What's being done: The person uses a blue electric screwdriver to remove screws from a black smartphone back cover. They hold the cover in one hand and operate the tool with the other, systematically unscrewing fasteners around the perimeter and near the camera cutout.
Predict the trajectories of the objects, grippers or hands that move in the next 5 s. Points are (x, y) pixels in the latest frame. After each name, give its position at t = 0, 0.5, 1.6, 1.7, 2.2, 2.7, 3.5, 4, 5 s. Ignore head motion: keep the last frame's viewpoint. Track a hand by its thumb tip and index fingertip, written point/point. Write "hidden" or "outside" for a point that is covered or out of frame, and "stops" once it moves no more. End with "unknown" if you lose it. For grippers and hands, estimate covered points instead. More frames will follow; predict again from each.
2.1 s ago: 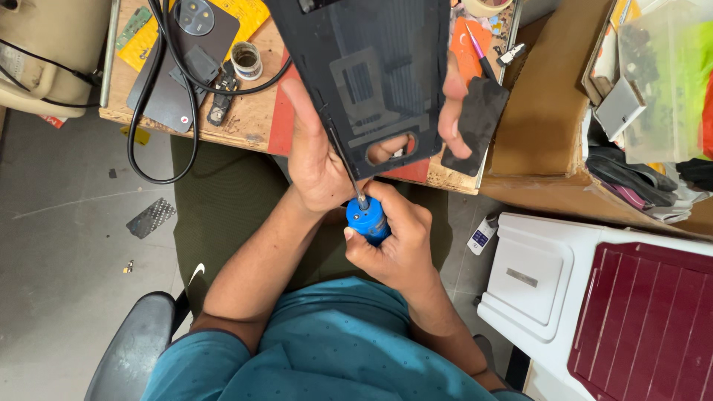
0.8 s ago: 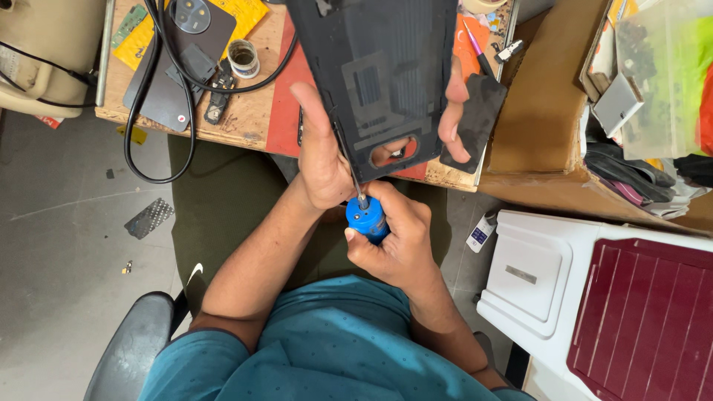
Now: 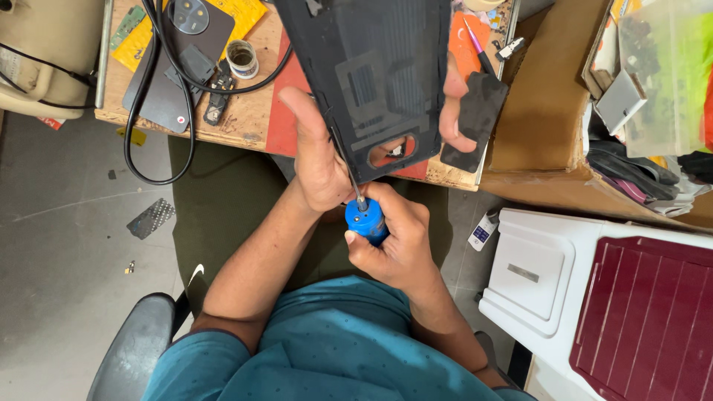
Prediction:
black phone back cover: (371, 69) (373, 71) (388, 77) (389, 77) (402, 78) (402, 79) (391, 77) (405, 78) (403, 79)
blue electric screwdriver: (365, 218) (364, 220) (363, 223) (364, 223) (367, 224) (369, 222) (380, 215) stops
left hand: (273, 100)/(426, 68) (276, 96)/(429, 88) (292, 107)/(439, 65) (289, 97)/(444, 84) (303, 109)/(451, 89) (312, 98)/(458, 92) (294, 92)/(450, 78) (309, 90)/(458, 93) (307, 81)/(453, 93)
right hand: (344, 229)/(357, 189) (346, 231)/(357, 192) (343, 232)/(360, 196) (344, 235)/(362, 199) (346, 234)/(363, 202) (348, 232)/(368, 204) (358, 220)/(375, 193) stops

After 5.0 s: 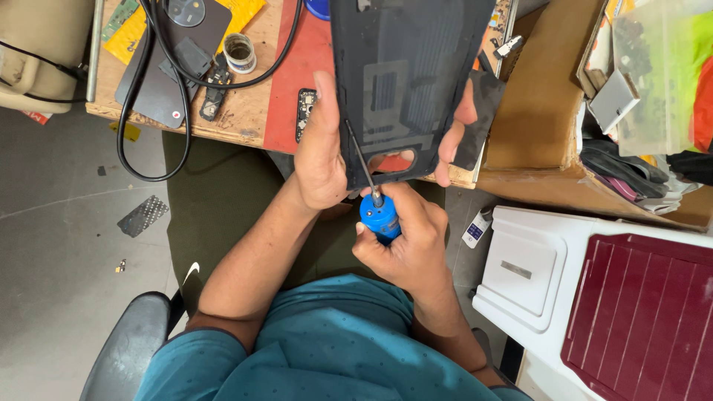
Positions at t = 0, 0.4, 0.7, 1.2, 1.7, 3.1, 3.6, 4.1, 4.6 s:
black phone back cover: (408, 72) (394, 69) (387, 66) (369, 63) (358, 61) (328, 60) (331, 60) (331, 60) (325, 57)
blue electric screwdriver: (380, 215) (376, 214) (372, 212) (368, 209) (366, 210) (354, 214) stops
left hand: (309, 73)/(457, 87) (293, 68)/(432, 63) (290, 68)/(430, 62) (271, 49)/(419, 73) (256, 40)/(405, 66) (216, 18)/(367, 37) (169, 56)/(359, 55) (163, 54)/(368, 50) (151, 52)/(364, 67)
right hand: (362, 221)/(374, 192) (360, 220)/(372, 186) (357, 219)/(367, 182) (352, 217)/(361, 178) (351, 217)/(360, 179) (343, 223)/(346, 185) stops

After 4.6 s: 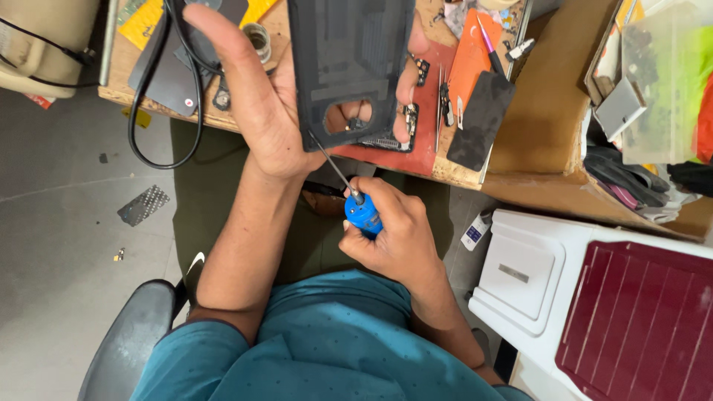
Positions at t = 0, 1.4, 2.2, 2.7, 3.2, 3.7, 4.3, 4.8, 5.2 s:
black phone back cover: (350, 53) (333, 52) (338, 52) (332, 51) (331, 53) (314, 47) (310, 47) (313, 50) (300, 47)
left hand: (177, 41)/(386, 64) (173, 17)/(372, 50) (188, 6)/(359, 34) (165, 18)/(369, 62) (160, 20)/(369, 64) (143, 11)/(346, 49) (140, 12)/(342, 46) (145, 10)/(343, 44) (134, 5)/(330, 35)

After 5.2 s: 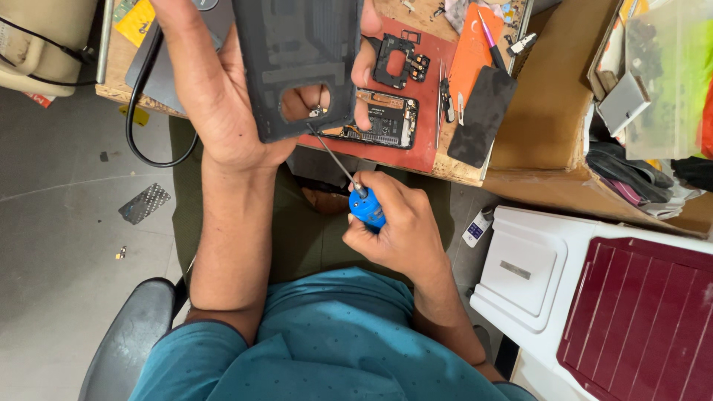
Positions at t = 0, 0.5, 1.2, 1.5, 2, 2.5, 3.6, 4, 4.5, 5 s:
black phone back cover: (299, 47) (290, 44) (287, 45) (287, 44) (288, 44) (277, 39) (279, 38) (275, 40) (265, 40) (268, 40)
blue electric screwdriver: (367, 205) (376, 199) (383, 194) (376, 197) (380, 193) (366, 206) (365, 214) (356, 216) (361, 217) (364, 210)
left hand: (133, 5)/(329, 34) outside/(326, 34) (194, 1)/(327, 17) (190, 10)/(319, 22) (189, 14)/(317, 18) outside/(308, 10) (160, 18)/outside (154, 32)/(310, 3) (147, 42)/(305, 3) (148, 31)/outside
right hand: (355, 215)/(358, 181) (363, 207)/(369, 172) (369, 203)/(378, 168) (365, 205)/(374, 168) (366, 204)/(373, 173) (356, 215)/(362, 176) (354, 224)/(353, 191) (346, 228)/(347, 192) (350, 224)/(349, 189) (354, 220)/(353, 184)

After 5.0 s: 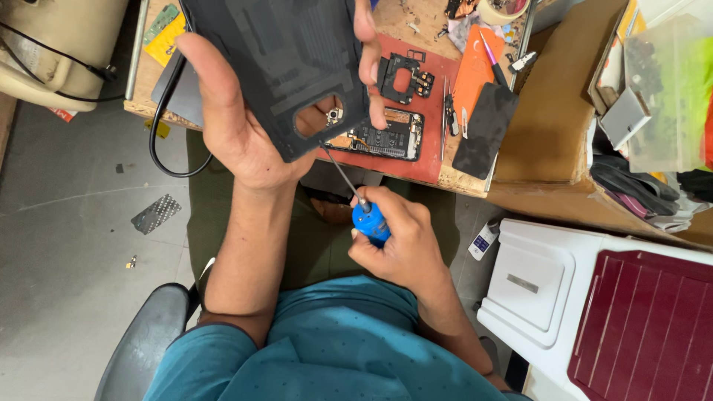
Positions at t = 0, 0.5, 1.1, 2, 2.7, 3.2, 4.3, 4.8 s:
black phone back cover: (284, 60) (283, 59) (274, 58) (293, 62) (289, 61) (268, 53) (209, 70) (201, 77)
blue electric screwdriver: (370, 219) (369, 219) (363, 218) (354, 228) (353, 233) (356, 229) (349, 240) (347, 240)
left hand: (179, 53)/(316, 22) (179, 44)/(319, 25) (161, 45)/(305, 20) (189, 72)/(327, 21) (188, 82)/(334, 9) (199, 79)/(320, 26) (96, 111)/(289, 59) (89, 117)/(288, 54)
right hand: (360, 230)/(360, 195) (359, 227)/(362, 190) (350, 228)/(354, 191) (342, 239)/(343, 205) (344, 247)/(340, 211) (346, 241)/(343, 208) (341, 256)/(334, 221) (340, 254)/(332, 219)

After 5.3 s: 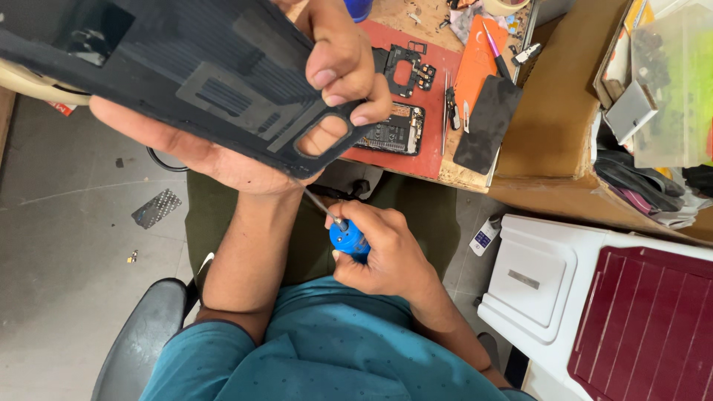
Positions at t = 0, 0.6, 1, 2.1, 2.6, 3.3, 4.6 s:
black phone back cover: (198, 69) (224, 84) (235, 82) (331, 102) (388, 112) (309, 105) (333, 111)
blue electric screwdriver: (348, 237) (350, 232) (355, 230) (407, 225) (446, 216) (386, 216) (389, 222)
left hand: (84, 115)/(286, 67) (151, 107)/(302, 68) (177, 103)/(296, 73) (319, 41)/(382, 66) (215, 84)/(365, 53) (112, 105)/(284, 67) (195, 123)/(323, 84)
right hand: (340, 252)/(333, 215) (340, 245)/(337, 209) (344, 243)/(341, 209) (421, 223)/(409, 163) (445, 209)/(476, 154) (377, 217)/(379, 182) (378, 227)/(375, 191)

